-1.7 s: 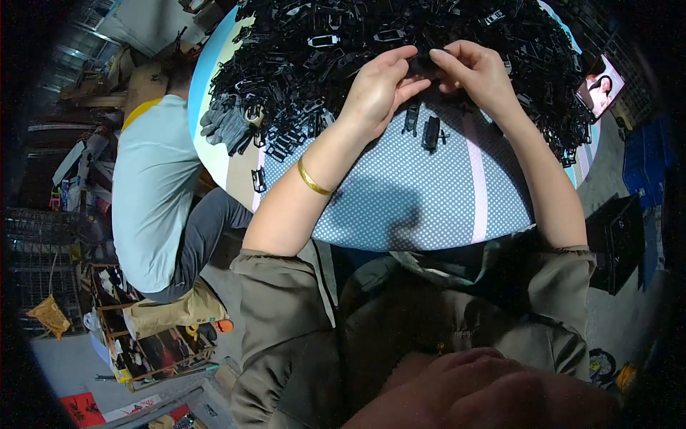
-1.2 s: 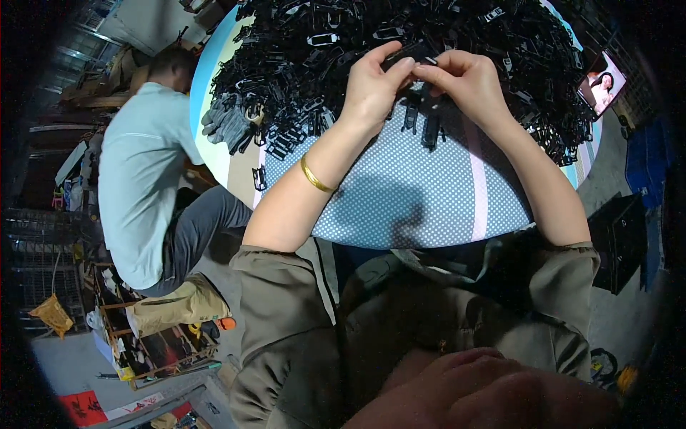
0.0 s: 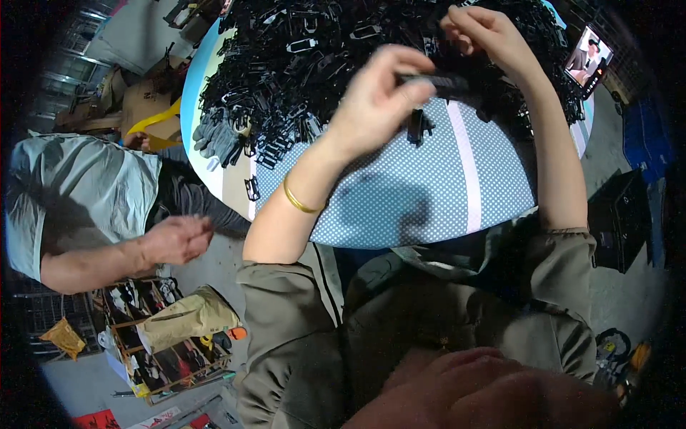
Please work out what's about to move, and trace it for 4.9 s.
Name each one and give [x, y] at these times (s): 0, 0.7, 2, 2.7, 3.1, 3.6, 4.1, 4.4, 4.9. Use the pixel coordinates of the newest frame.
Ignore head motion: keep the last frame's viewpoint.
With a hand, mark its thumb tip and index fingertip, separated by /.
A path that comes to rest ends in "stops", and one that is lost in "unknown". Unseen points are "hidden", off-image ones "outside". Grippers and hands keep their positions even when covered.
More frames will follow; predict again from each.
black plastic toy car chassis: [434, 82] [437, 169] stops
black plastic toy car chassis: hidden hidden [394, 60] [393, 61] [401, 64] [385, 58] [408, 61] [464, 154] [476, 169]
left hand: [427, 89]/[426, 68] [400, 99]/[397, 70] [381, 49]/[394, 42] [370, 55]/[380, 50] [385, 61]/[391, 53] [394, 57]/[386, 42] [407, 67]/[408, 44] [457, 149]/[462, 129] [399, 67]/[406, 38]
right hand: [448, 23]/[441, 30] [435, 59]/[431, 42] [417, 60]/[403, 43] [415, 49]/[408, 34] [410, 50]/[408, 41] [409, 50]/[404, 35] [431, 28]/[414, 39] [433, 56]/[438, 44] [414, 65]/[406, 47]

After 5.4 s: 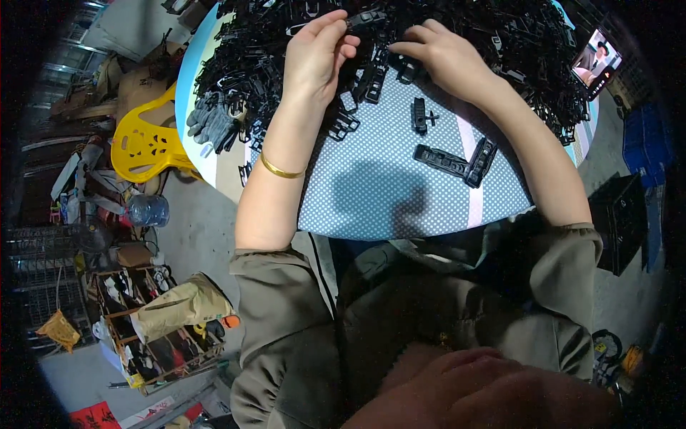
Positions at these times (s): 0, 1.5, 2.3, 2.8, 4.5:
black plastic toy car chassis: [366, 19] [399, 40] [377, 30] [405, 53] [404, 51]
small black plastic insert: [419, 116] [419, 116] [418, 118] [418, 52] hidden
left hand: [342, 22]/[346, 15] [381, 40]/[388, 32] [358, 31]/[361, 24] [388, 48]/[392, 37] [412, 64]/[416, 44]
right hand: [422, 57]/[405, 47] [416, 37]/[417, 36] [429, 110]/[414, 101] [424, 48]/[422, 36] [430, 26]/[412, 29]

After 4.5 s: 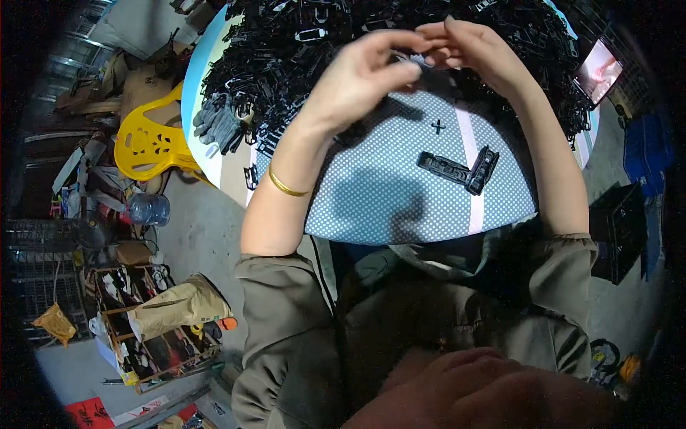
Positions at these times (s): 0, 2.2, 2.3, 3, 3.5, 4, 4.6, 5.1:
black plastic toy car chassis: [413, 59] [434, 130] stops
black plastic toy car chassis: hidden [374, 32] [393, 43] [405, 58] [403, 55] [386, 38] [405, 55] [416, 56]
left hand: [421, 73]/[424, 53] [367, 40]/[364, 28] [382, 44]/[381, 35] [392, 54]/[401, 49] [393, 41]/[409, 34] [363, 35]/[374, 30] [384, 48]/[398, 44] [387, 50]/[399, 46]
right hand: [439, 35]/[420, 38] [434, 40]/[429, 26] [442, 29]/[434, 13] [420, 58]/[415, 43] [415, 59]/[404, 41] [440, 85]/[443, 76] [428, 54]/[418, 26] [432, 62]/[420, 40]

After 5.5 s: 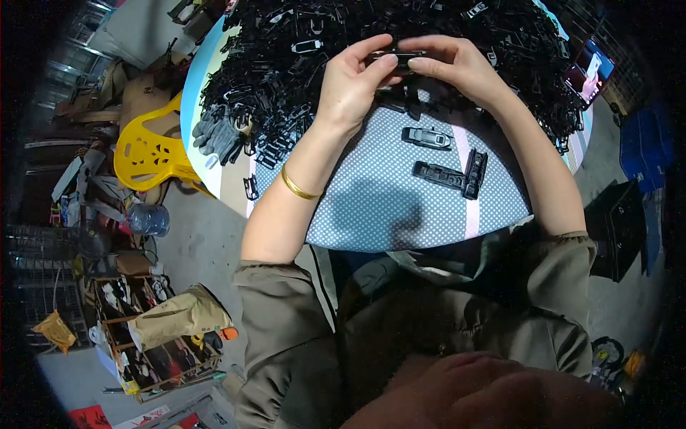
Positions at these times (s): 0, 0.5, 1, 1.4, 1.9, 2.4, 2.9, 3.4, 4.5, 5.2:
black plastic toy car chassis: [399, 58] [425, 118] [437, 154] stops
black plastic toy car chassis: hidden hidden [400, 72] [365, 40] [367, 41] [378, 49] [380, 53] [398, 59] [379, 56] [392, 63]
black plastic window frame: [397, 101] [397, 101] [397, 101] [397, 101] [397, 101] [397, 101] [397, 101] [397, 101] [398, 72] hidden
left hand: [394, 57]/[390, 41] [422, 112]/[428, 99] [396, 57]/[394, 66] [347, 42]/[348, 36] [346, 45]/[348, 36] [357, 50]/[360, 44] [361, 56]/[366, 48] [379, 63]/[386, 54] [358, 49]/[364, 42] [399, 65]/[390, 45]
right hand: [412, 66]/[404, 55] [426, 97]/[411, 84] [411, 72]/[412, 56] [400, 92]/[400, 70] [434, 43]/[427, 30] [423, 73]/[411, 64] [432, 38]/[436, 33] [415, 51]/[422, 51] [409, 70]/[406, 61] [408, 65]/[413, 53]

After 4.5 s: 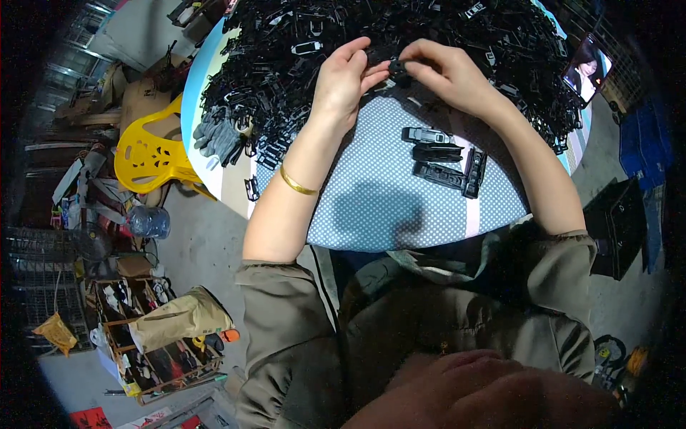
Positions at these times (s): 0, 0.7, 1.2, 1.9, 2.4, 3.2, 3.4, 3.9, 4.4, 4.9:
black plastic toy car chassis: [379, 57] [393, 63] [400, 52] [405, 67] [408, 123] stops
black plastic toy car chassis: hidden hidden hidden hidden hidden [401, 56] [402, 55] [401, 58] [402, 66] [382, 60]
left hand: [359, 50]/[365, 43] [399, 65]/[391, 46] [388, 52]/[388, 31] [394, 73]/[391, 47] [382, 77]/[394, 64] [376, 55]/[386, 46] [382, 52]/[391, 46] [381, 55]/[387, 48] [400, 60]/[399, 47] [364, 55]/[370, 50]
right hand: [410, 70]/[407, 62] [409, 66]/[413, 54] [420, 61]/[413, 58] [427, 66]/[427, 53] [431, 46]/[431, 36] [413, 48]/[418, 43] [418, 47]/[426, 47] [418, 55]/[431, 60] [416, 59]/[446, 61] [433, 67]/[435, 60]

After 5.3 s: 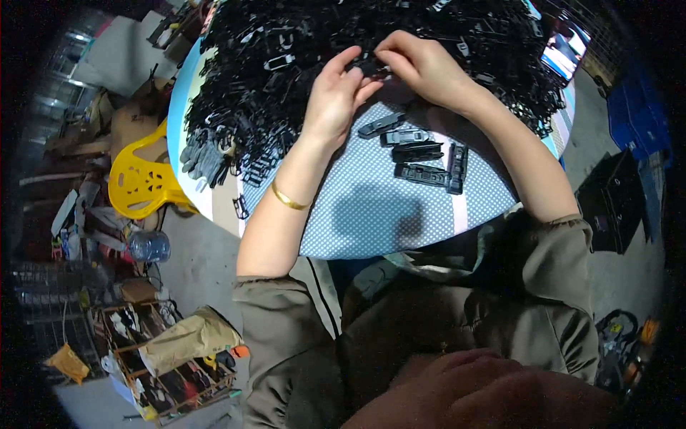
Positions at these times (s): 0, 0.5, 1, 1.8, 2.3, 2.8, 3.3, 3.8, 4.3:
black plastic toy car chassis: [368, 64] [372, 70] [362, 61] [387, 117] stops
black plastic toy car chassis: hidden hidden hidden hidden [362, 53] [345, 60] [368, 70] stops
left hand: [358, 68]/[358, 53] [369, 77]/[361, 54] [359, 65]/[348, 46] [397, 116]/[397, 114] [352, 58]/[350, 51] [330, 60]/[334, 55] [348, 67]/[364, 63] [352, 63]/[369, 59] [347, 63]/[359, 58]
right hand: [383, 56]/[380, 49] [380, 65]/[387, 59] [381, 51]/[378, 38] [396, 65]/[396, 46] [382, 40]/[380, 41] [397, 69]/[381, 47] [383, 68]/[370, 53] [381, 75]/[367, 63] [418, 28]/[414, 9]

